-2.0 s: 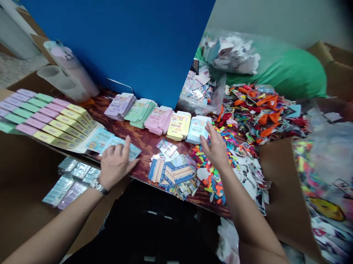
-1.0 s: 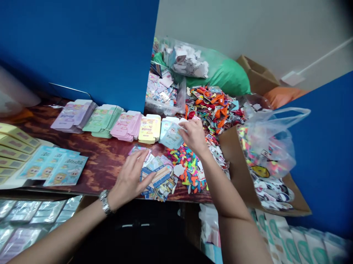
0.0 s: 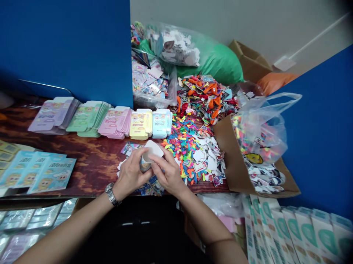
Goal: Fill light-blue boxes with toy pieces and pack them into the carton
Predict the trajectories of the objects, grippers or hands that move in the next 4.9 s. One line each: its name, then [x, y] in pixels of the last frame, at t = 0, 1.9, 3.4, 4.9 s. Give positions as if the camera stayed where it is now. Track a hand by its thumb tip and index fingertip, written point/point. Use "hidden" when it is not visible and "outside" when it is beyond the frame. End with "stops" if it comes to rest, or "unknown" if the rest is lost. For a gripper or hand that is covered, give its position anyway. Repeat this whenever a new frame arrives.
light-blue box: [148, 158] [133, 164] [145, 161] [156, 159]
left hand: [152, 165]/[149, 148] [147, 171]/[125, 137] [145, 168]/[141, 148] [155, 166]/[155, 146]
right hand: [155, 163]/[150, 152] [152, 148]/[150, 139] [197, 154]/[200, 146] [164, 160]/[161, 155]

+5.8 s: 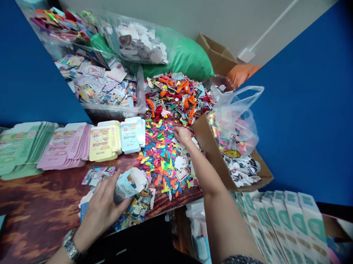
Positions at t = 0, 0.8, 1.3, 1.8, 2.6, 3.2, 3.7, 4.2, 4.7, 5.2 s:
light-blue box: [130, 186] [132, 184] [133, 185] [133, 183] [132, 168] [134, 172] [133, 169] [123, 179] [110, 191] [105, 195]
left hand: [129, 194]/[120, 170] [131, 193]/[122, 169] [132, 194]/[125, 170] [132, 192]/[124, 169] [135, 177]/[124, 157] [138, 181]/[128, 159] [135, 178]/[125, 158] [130, 185]/[113, 161] [123, 193]/[102, 172] [119, 196]/[95, 175]
right hand: [174, 132]/[173, 131] [177, 126]/[176, 124] unknown

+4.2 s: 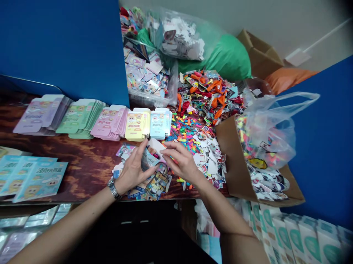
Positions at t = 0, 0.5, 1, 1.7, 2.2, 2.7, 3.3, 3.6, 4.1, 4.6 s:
light-blue box: [152, 157] [144, 163] [141, 165] [128, 169] [54, 174] [54, 187] stops
light-blue box: [159, 124] [159, 124] [159, 124] [159, 124] [159, 124] [159, 136] [147, 156] [151, 162] [143, 164] [143, 164]
left hand: [155, 165]/[147, 140] [150, 170]/[140, 146] [146, 171]/[135, 147] [133, 175]/[124, 152] [79, 180]/[49, 159] [130, 167]/[122, 145] [147, 164]/[138, 142] [150, 170]/[151, 154] [147, 169]/[140, 145] [148, 170]/[138, 145]
right hand: [166, 157]/[159, 152] [154, 163]/[147, 157] [151, 167]/[142, 156] [142, 171]/[135, 155] [157, 131]/[157, 111] [166, 126]/[164, 122] [155, 163]/[151, 155] [163, 158]/[159, 148] [151, 166]/[143, 161] [149, 171]/[146, 154]

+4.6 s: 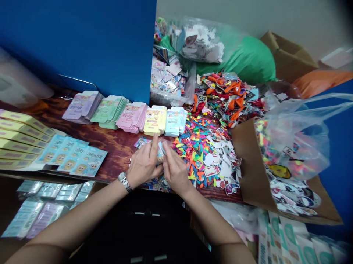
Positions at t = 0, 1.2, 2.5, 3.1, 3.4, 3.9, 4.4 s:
light-blue box: [161, 152] [157, 155] [159, 154] [158, 153] [157, 153] [160, 150] [133, 144]
left hand: [163, 160]/[157, 135] [159, 161]/[157, 139] [160, 160]/[155, 138] [161, 160]/[152, 134] [160, 158]/[152, 134] [159, 158]/[155, 132] [149, 157]/[137, 130]
right hand: [165, 159]/[165, 142] [165, 159]/[157, 151] [166, 150]/[160, 145] [166, 156]/[162, 142] [162, 160]/[163, 143] [163, 153]/[164, 137] [166, 153]/[165, 143]

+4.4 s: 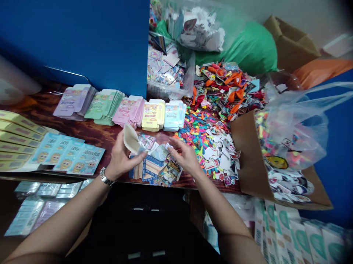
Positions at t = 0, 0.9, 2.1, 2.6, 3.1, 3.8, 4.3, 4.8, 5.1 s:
light-blue box: [132, 141] [137, 145] [166, 155] [166, 153] [171, 149] [171, 151] [169, 152] [170, 152] [172, 153]
small printed card packet: [160, 152] [153, 140] hidden hidden hidden hidden hidden hidden hidden
left hand: [148, 153]/[134, 126] [143, 151]/[135, 136] [166, 161]/[164, 143] [164, 160]/[163, 142] [169, 156]/[167, 136] [171, 159]/[168, 139] [169, 159]/[165, 139] [169, 160]/[166, 139] [171, 161]/[169, 140]
right hand: [166, 149]/[165, 138] [167, 141]/[159, 138] [213, 130]/[214, 128] [205, 129]/[205, 129] [197, 137]/[198, 139] [195, 127]/[192, 127] [198, 127]/[196, 123] [199, 129]/[197, 130] [202, 117]/[197, 113]

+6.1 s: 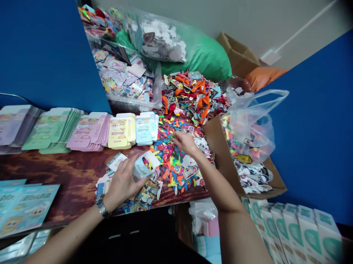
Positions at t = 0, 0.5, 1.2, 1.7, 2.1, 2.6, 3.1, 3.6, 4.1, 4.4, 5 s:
light-blue box: [145, 166] [144, 164] [147, 166] [144, 161] [140, 164] [141, 164] [141, 167] [139, 168] [140, 168] [137, 171] [130, 177]
left hand: [148, 174]/[141, 153] [147, 173]/[141, 152] [150, 173]/[143, 151] [148, 170]/[137, 150] [146, 172]/[136, 152] [145, 174]/[136, 152] [146, 176]/[136, 154] [144, 176]/[134, 155] [145, 176]/[137, 155] [143, 179]/[132, 154] [138, 183]/[126, 159]
right hand: [173, 139]/[172, 138] [148, 161]/[146, 159] [171, 127]/[170, 126] [160, 143]/[160, 140] [145, 171]/[143, 161] [149, 159]/[145, 155] [165, 126]/[164, 127] [172, 127]/[169, 126] [152, 163]/[144, 160] [150, 169]/[141, 167] [139, 176]/[134, 173]

